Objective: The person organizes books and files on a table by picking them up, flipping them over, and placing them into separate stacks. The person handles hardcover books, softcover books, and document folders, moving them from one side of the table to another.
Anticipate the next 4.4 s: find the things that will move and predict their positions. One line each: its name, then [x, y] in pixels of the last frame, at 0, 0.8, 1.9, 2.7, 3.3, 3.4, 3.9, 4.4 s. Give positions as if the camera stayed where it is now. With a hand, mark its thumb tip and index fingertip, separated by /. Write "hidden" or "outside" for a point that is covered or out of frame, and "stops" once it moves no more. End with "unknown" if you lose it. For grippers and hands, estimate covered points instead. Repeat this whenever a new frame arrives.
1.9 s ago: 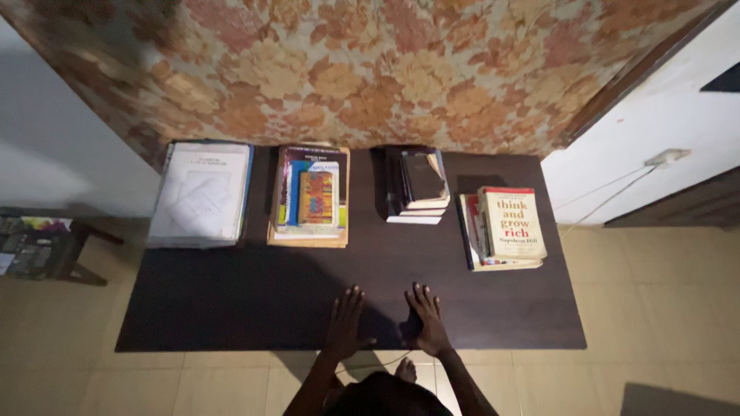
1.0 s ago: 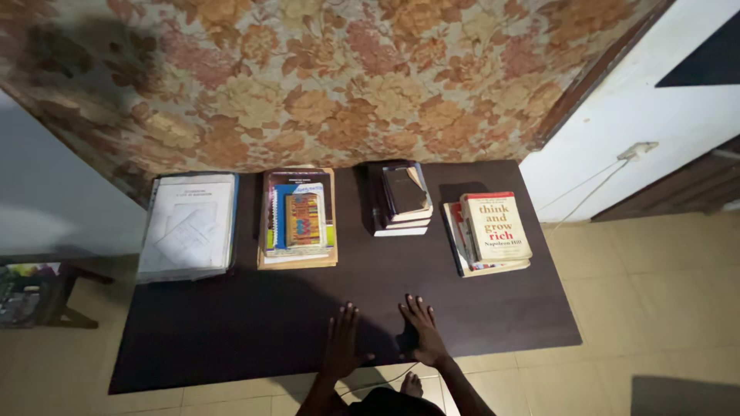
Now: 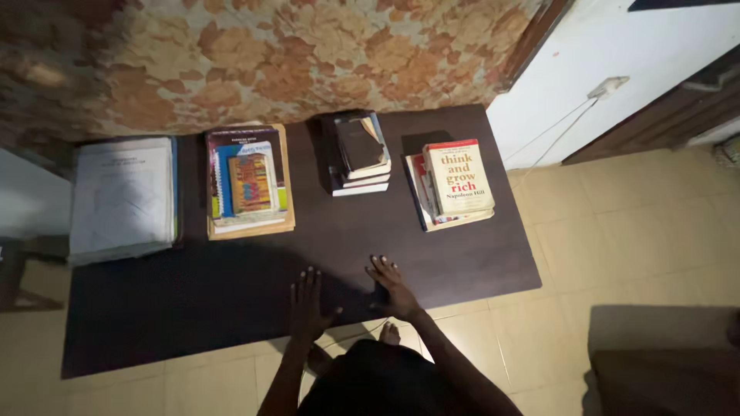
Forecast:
cream Think and Grow Rich book: [459, 178] [459, 178] [390, 257] [359, 271] [355, 269] [362, 270] [380, 270] [380, 270]
green Billionaire book: hidden hidden [452, 182] [447, 201] [437, 272] [444, 273] [453, 271] [453, 271]
left hand: [343, 308]/[317, 272] [433, 248]/[424, 218] [380, 271]/[375, 268] [347, 285]/[337, 280] [354, 293]/[326, 281] [363, 297]/[346, 285] [373, 294]/[355, 273] [397, 305]/[375, 268]
right hand: [370, 305]/[368, 268] [440, 238]/[443, 215] [423, 279]/[433, 264] [450, 232]/[458, 221] [477, 280]/[481, 278] [480, 278]/[494, 274] [424, 228]/[460, 194] [445, 222]/[456, 203]

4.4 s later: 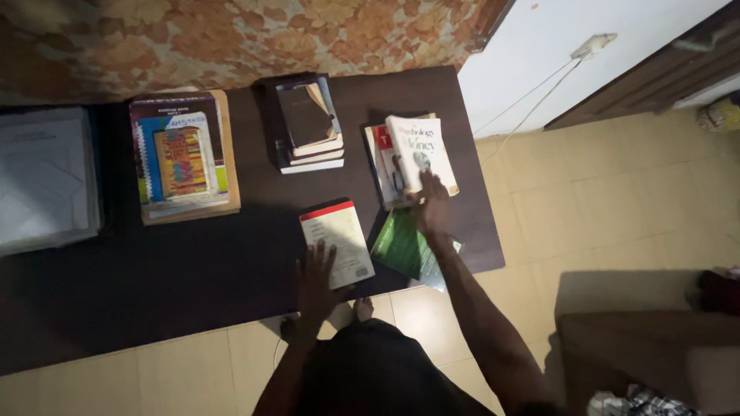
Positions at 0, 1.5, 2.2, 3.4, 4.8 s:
cream Think and Grow Rich book: [338, 244] [289, 251] stops
white Psychology of Money book: [422, 156] [344, 212] stops
red and white Brian Tracy book: [387, 156] [406, 154] [490, 195] [481, 197] [481, 197]
Public Speaking book with blue back: [375, 165] [375, 165] [375, 165] [407, 155] [422, 138]
left hand: [356, 284]/[332, 246] [301, 294]/[280, 256] [300, 288]/[274, 250] [304, 287]/[276, 253] [306, 283]/[281, 249]
right hand: [410, 194]/[422, 175] [387, 199]/[410, 172] [518, 236]/[504, 231] [382, 200]/[403, 170] [398, 164]/[416, 142]

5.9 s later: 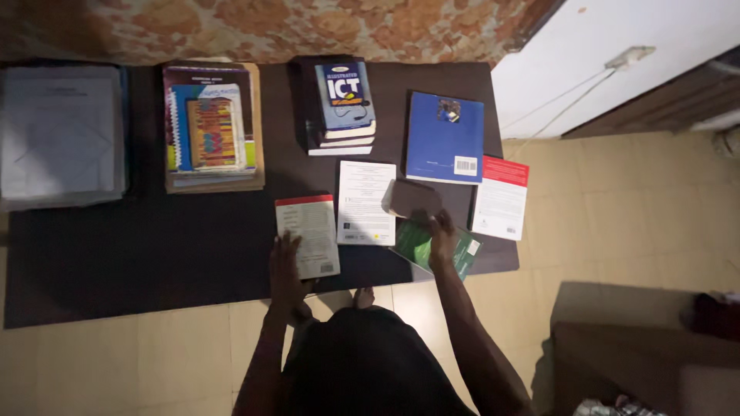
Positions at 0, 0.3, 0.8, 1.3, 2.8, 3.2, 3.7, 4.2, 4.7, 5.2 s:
blue Illustrated ICT book: [345, 97] [345, 97] [337, 93] [308, 185] [210, 252] [215, 253] [209, 251] [206, 248] [211, 249] [222, 248]
maroon hardcover book: hidden hidden hidden [315, 100] [326, 106] [331, 108] [324, 106] [331, 110] [336, 118] [406, 83]
left hand: [319, 274]/[298, 237] [319, 277]/[297, 238] [318, 284]/[292, 236] [271, 227]/[278, 212] [229, 268]/[210, 250] [234, 270]/[215, 249] [239, 264]/[215, 248] [232, 263]/[216, 247] [238, 266]/[213, 244] [244, 255]/[223, 239]
right hand: [433, 216]/[437, 208] [397, 207]/[423, 183] [314, 132]/[339, 87] [290, 220]/[312, 179] [315, 156]/[330, 105] [322, 153]/[347, 111] [314, 147]/[360, 117] [327, 135]/[329, 129] [321, 148]/[335, 147] [413, 119]/[433, 115]

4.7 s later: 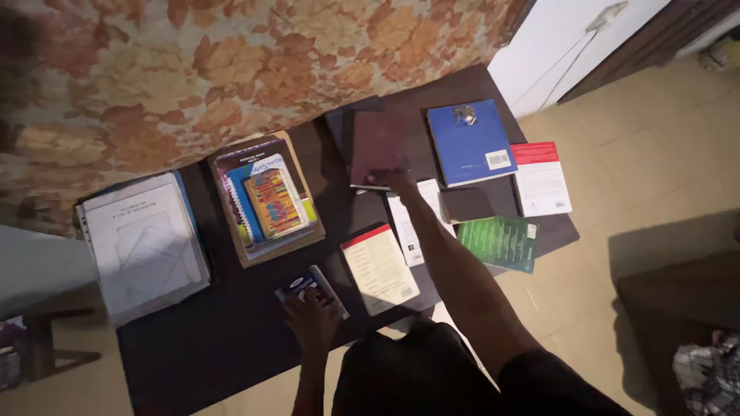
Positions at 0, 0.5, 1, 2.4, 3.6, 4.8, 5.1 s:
maroon hardcover book: [379, 149] [436, 101] [442, 131] stops
small orange kente-pattern notebook: [273, 202] [273, 202] [273, 202] [365, 166] [357, 172] stops
blue and white spiral notebook: [243, 206] [243, 206] [243, 206] [243, 206] [369, 259] [388, 266] [365, 262]
purple exercise book with footballer cover: [252, 156] [252, 156] [252, 156] [252, 156] [252, 156] [369, 149] [395, 155]
left hand: [340, 307]/[312, 293] [342, 295]/[321, 286] [340, 298]/[328, 298] [375, 193]/[375, 173] [369, 286]/[338, 284] [368, 189]/[365, 184] [405, 212]/[401, 202]
right hand: [371, 180]/[381, 175] [453, 126]/[469, 117] [446, 174]/[442, 153] [396, 241]/[387, 231] [396, 242]/[385, 222] [403, 245]/[392, 230] [395, 241]/[389, 222]

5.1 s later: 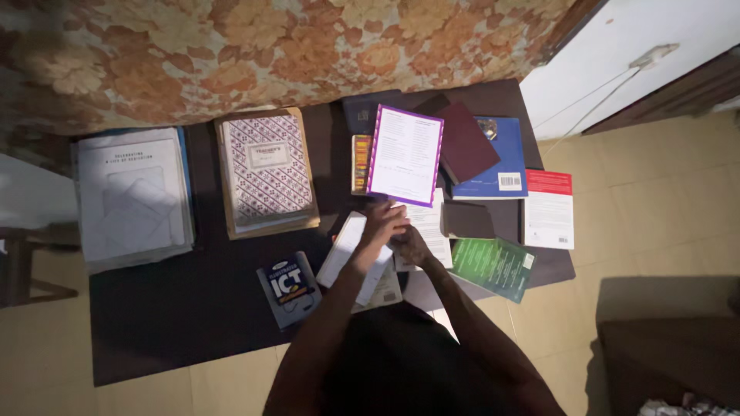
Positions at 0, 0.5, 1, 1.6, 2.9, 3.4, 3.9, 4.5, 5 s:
pink patterned notebook: [269, 169] [273, 176] [311, 157] [469, 222] [456, 217] stops
worn brownish patterned notebook: hidden hidden [262, 169] [262, 169] [187, 318] [171, 345] stops
blue patterned notebook: hidden hidden hidden hidden [266, 170] [270, 168] [260, 180] [176, 311] [170, 308]
left hand: [402, 213]/[401, 203] [290, 219]/[277, 198] [301, 208]/[292, 201] [337, 237]/[325, 220] [219, 363]/[214, 353] [250, 347]/[260, 337] [233, 299]/[238, 294] [180, 338]/[177, 329] [188, 334]/[185, 328]
right hand: [386, 239]/[384, 220] [396, 220]/[381, 217] [382, 237]/[379, 225] [491, 242]/[486, 237] [367, 239]/[359, 223] [306, 200]/[313, 206] [300, 222]/[307, 220] [197, 357]/[175, 343] [270, 305]/[255, 278]

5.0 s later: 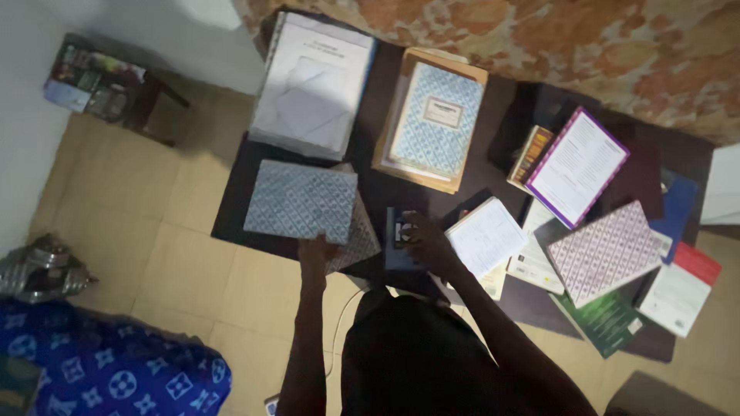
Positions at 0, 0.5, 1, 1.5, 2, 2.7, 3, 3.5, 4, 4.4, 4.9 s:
blue patterned notebook: [436, 120] [436, 120] [436, 120] [444, 118] [398, 125] [311, 205] [331, 212] [478, 251] [508, 242] stops
blue patterned notebook: hidden hidden hidden hidden [443, 123] [443, 123] [443, 123] [443, 123] [454, 129] [446, 130] [438, 186]
left hand: [322, 234]/[318, 227] [400, 239]/[397, 229] [420, 225]/[421, 210] [420, 151]/[401, 136] [374, 161]/[371, 162] [314, 240]/[312, 221] [311, 238]/[309, 217] [358, 241]/[363, 228] [431, 165]/[413, 129] [410, 157]/[397, 150] [396, 222]/[393, 210]
right hand: [409, 248]/[405, 217] [422, 265]/[417, 244] [415, 257]/[420, 239] [418, 260]/[420, 238] [410, 243]/[422, 229] [350, 245]/[359, 225] [362, 249]/[372, 231] [461, 287]/[470, 279] [438, 274]/[434, 260] [429, 267]/[428, 261] [416, 229]/[426, 212]

